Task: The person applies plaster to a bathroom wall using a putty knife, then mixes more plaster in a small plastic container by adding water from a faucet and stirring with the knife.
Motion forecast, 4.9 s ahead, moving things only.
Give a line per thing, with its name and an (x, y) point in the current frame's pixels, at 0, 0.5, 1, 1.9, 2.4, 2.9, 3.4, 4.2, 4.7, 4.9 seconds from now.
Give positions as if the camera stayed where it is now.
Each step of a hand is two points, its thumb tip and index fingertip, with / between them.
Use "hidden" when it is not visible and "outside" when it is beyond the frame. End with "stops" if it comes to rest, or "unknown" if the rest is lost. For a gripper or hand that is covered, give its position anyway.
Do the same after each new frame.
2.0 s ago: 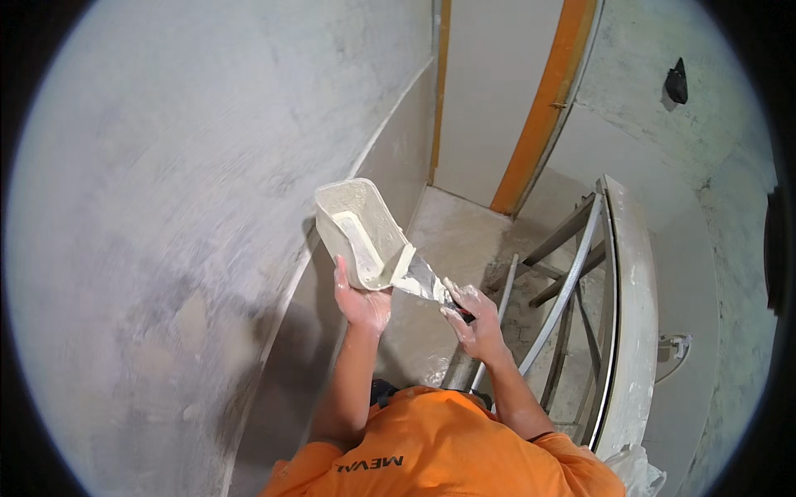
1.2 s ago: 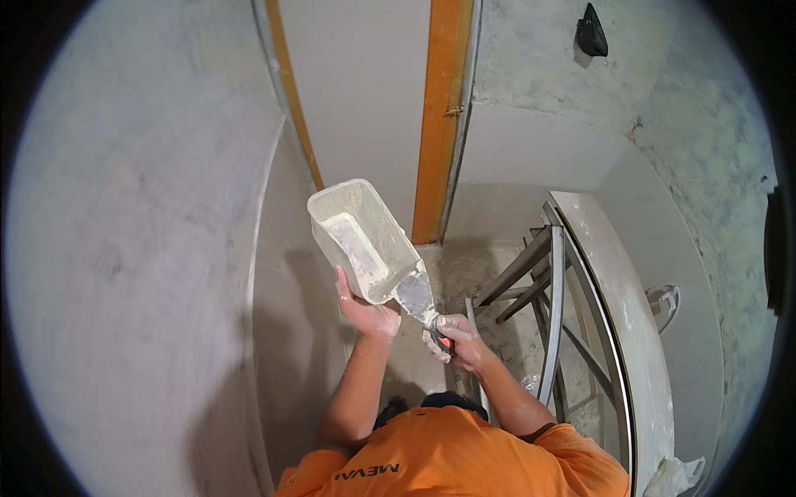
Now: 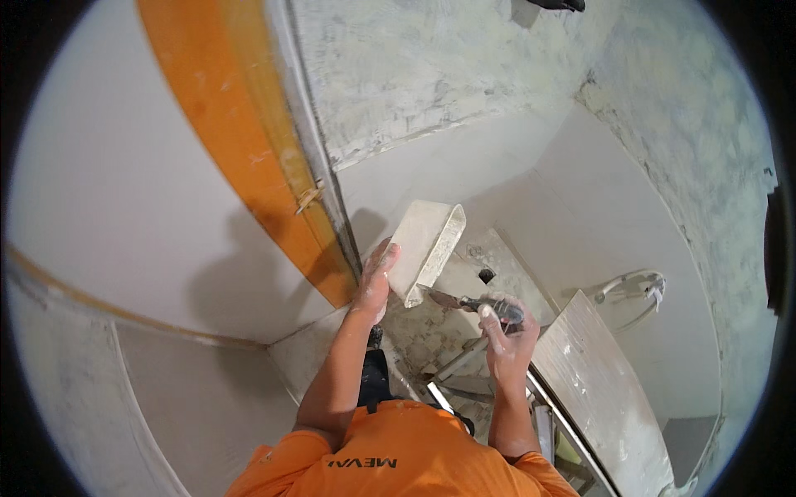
white rectangular plastic container: (424, 248) (450, 187) (461, 152) (418, 147) (421, 158) (431, 121) (423, 128) (445, 131) (520, 145) (542, 136)
putty knife with black and red handle: (465, 303) (469, 207) (507, 164) (491, 104) (501, 101) (512, 114) (485, 130) (508, 107) (567, 132) (589, 137)
left hand: (393, 243)/(402, 240) (433, 169)/(436, 179) (443, 135)/(443, 149) (390, 121)/(395, 137) (387, 131)/(394, 147) (393, 102)/(414, 108) (385, 105)/(401, 108) (414, 104)/(425, 110) (501, 121)/(509, 137) (521, 116)/(533, 128)
right hand: (485, 310)/(489, 301) (492, 195)/(485, 208) (543, 176)/(537, 178) (474, 113)/(488, 109) (487, 114)/(497, 113) (500, 125)/(509, 122) (468, 151)/(483, 140) (495, 130)/(510, 119) (561, 151)/(573, 140) (582, 147)/(590, 146)

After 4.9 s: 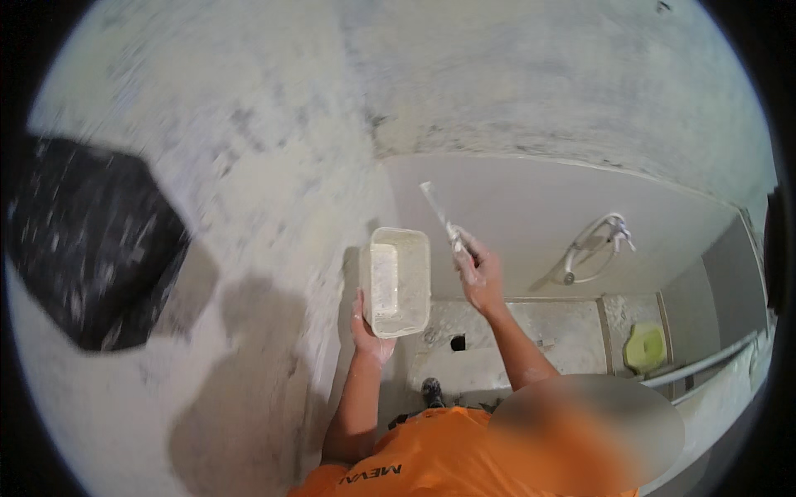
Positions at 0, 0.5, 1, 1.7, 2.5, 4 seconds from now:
white rectangular plastic container: (397, 282) (421, 203) (463, 170) (579, 180) (662, 223) (717, 264)
putty knife with black and red handle: (448, 225) (481, 275) (537, 216) (621, 219) (667, 246) (720, 265)
left hand: (356, 293)/(380, 279) (389, 219)/(409, 202) (431, 174)/(442, 167) (562, 170)/(565, 165) (648, 199)/(659, 213) (710, 244)/(712, 253)
right hand: (453, 254)/(457, 232) (493, 292)/(494, 282) (549, 241)/(550, 242) (621, 236)/(622, 231) (666, 266)/(672, 261) (721, 272)/(719, 263)

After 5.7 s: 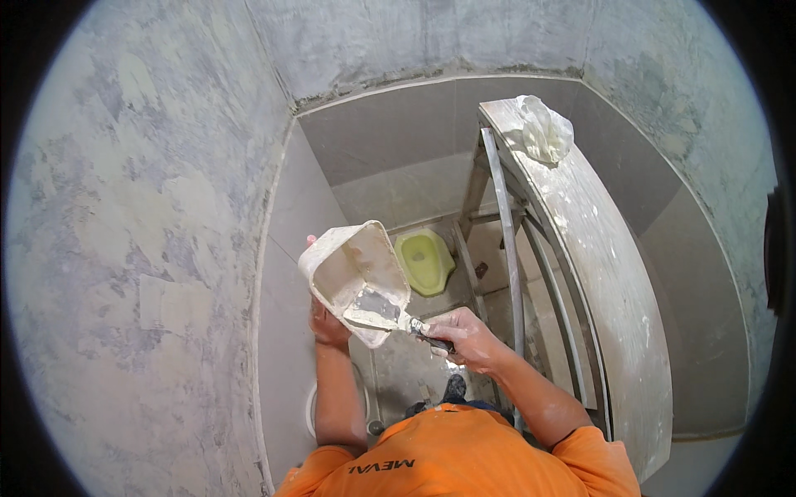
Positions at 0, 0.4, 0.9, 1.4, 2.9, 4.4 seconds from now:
white rectangular plastic container: (356, 278) (331, 299) (241, 280) (225, 334) (296, 311) (316, 307)
putty knife with black and red handle: (398, 322) (375, 298) (330, 303) (373, 290) (300, 281) (293, 249)
left hand: (308, 290)/(323, 264) (289, 311)/(314, 287) (209, 323)/(219, 281) (205, 388)/(197, 351) (262, 344)/(250, 316) (260, 322)/(278, 294)
right hand: (429, 329)/(422, 343) (409, 315)/(408, 322) (369, 323)/(357, 297) (404, 303)/(392, 290) (333, 287)/(348, 279) (329, 231)/(334, 220)

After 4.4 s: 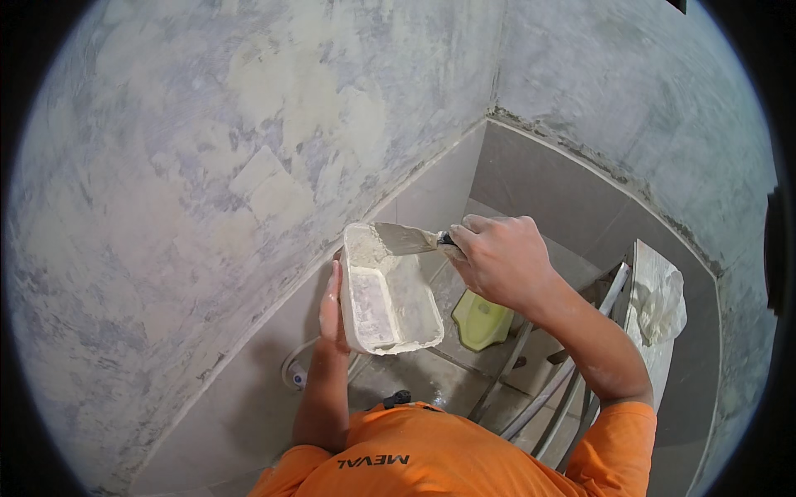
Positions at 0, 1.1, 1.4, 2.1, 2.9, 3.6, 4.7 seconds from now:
white rectangular plastic container: (389, 292) (364, 296) (373, 298) (371, 295) (365, 284) (370, 278) (417, 272)
putty knife with black and red handle: (419, 240) (364, 253) (385, 262) (393, 279) (399, 300) (397, 305) (429, 307)
left hand: (335, 263)/(368, 255) (328, 257)/(357, 247) (344, 258)/(370, 251) (327, 260)/(360, 248) (320, 245)/(350, 220) (314, 247)/(345, 218) (429, 225)/(440, 227)
right hand: (461, 253)/(472, 248) (407, 250)/(416, 251) (425, 254)/(431, 253) (430, 281)/(445, 275) (438, 313)/(456, 300) (428, 321)/(438, 312) (451, 315)/(458, 306)

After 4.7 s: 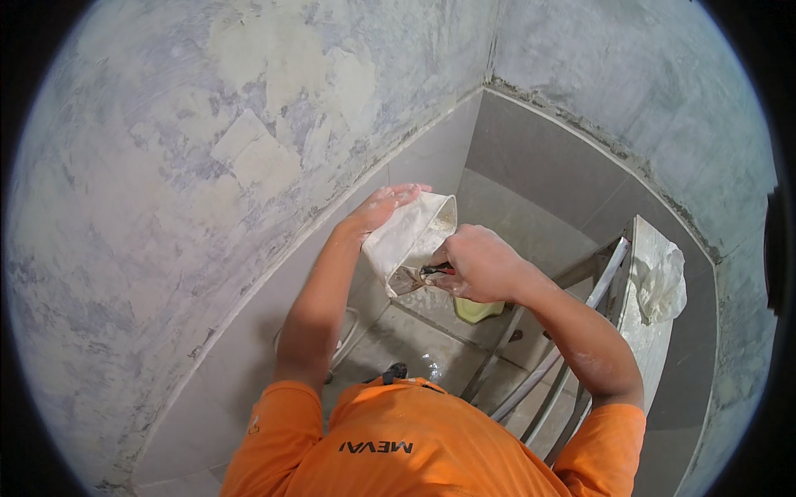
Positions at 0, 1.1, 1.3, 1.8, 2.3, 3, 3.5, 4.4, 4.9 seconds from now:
white rectangular plastic container: (408, 239) (292, 250) (250, 278) (255, 304) (248, 305) (239, 328) stops
putty knife with black and red handle: (419, 275) (371, 156) (325, 159) (351, 182) (311, 185) (310, 201) (297, 139) (321, 240) (306, 197)
left hand: (420, 190)/(432, 192) (226, 224)/(261, 204) (178, 263)/(206, 232) (179, 311)/(194, 271) (178, 325)/(193, 288) (189, 348)/(186, 320) (180, 352)/(184, 320) (183, 345)/(186, 315) (189, 351)/(189, 317)
right hand: (443, 282)/(450, 274) (392, 166)/(374, 179) (335, 180)/(337, 158) (355, 205)/(360, 185) (311, 213)/(311, 189) (309, 236)/(309, 213) (294, 185)/(296, 155) (326, 269)/(322, 242) (305, 231)/(306, 206)

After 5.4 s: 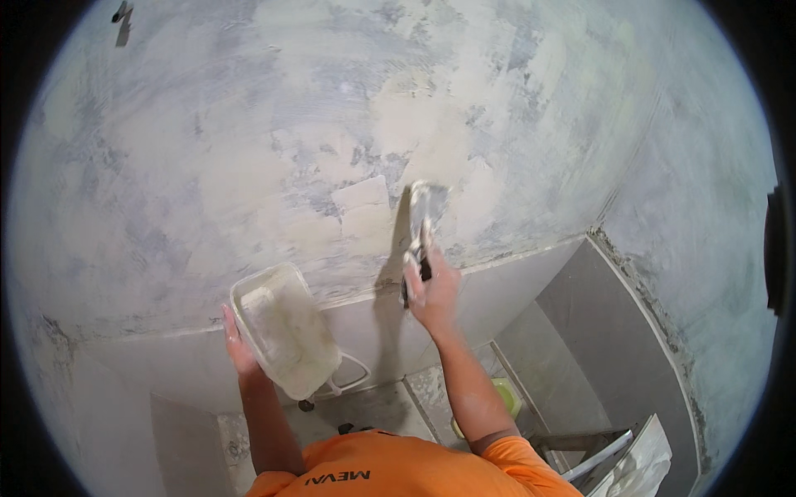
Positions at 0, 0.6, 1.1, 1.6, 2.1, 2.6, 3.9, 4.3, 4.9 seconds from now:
white rectangular plastic container: (285, 329) (271, 333) (284, 327) (273, 330) (279, 329) (323, 322) (402, 308) (396, 315) (380, 323)
putty knife with black and red handle: (422, 232) (415, 244) (393, 307) (379, 275) (436, 232) (461, 288) (515, 272) (511, 281) (500, 291)
left hand: (221, 306)/(249, 288) (209, 318)/(237, 299) (221, 308)/(249, 291) (225, 312)/(240, 292) (226, 310)/(247, 290) (263, 289)/(290, 273) (358, 275)/(380, 261) (348, 282)/(372, 269) (334, 288)/(358, 277)
right hand: (404, 264)/(421, 231) (405, 275)/(417, 250) (384, 334)/(392, 314) (365, 310)/(377, 283) (419, 257)/(442, 226) (451, 315)/(468, 290) (518, 306)/(520, 279) (507, 292)/(520, 277) (489, 302)/(488, 300)

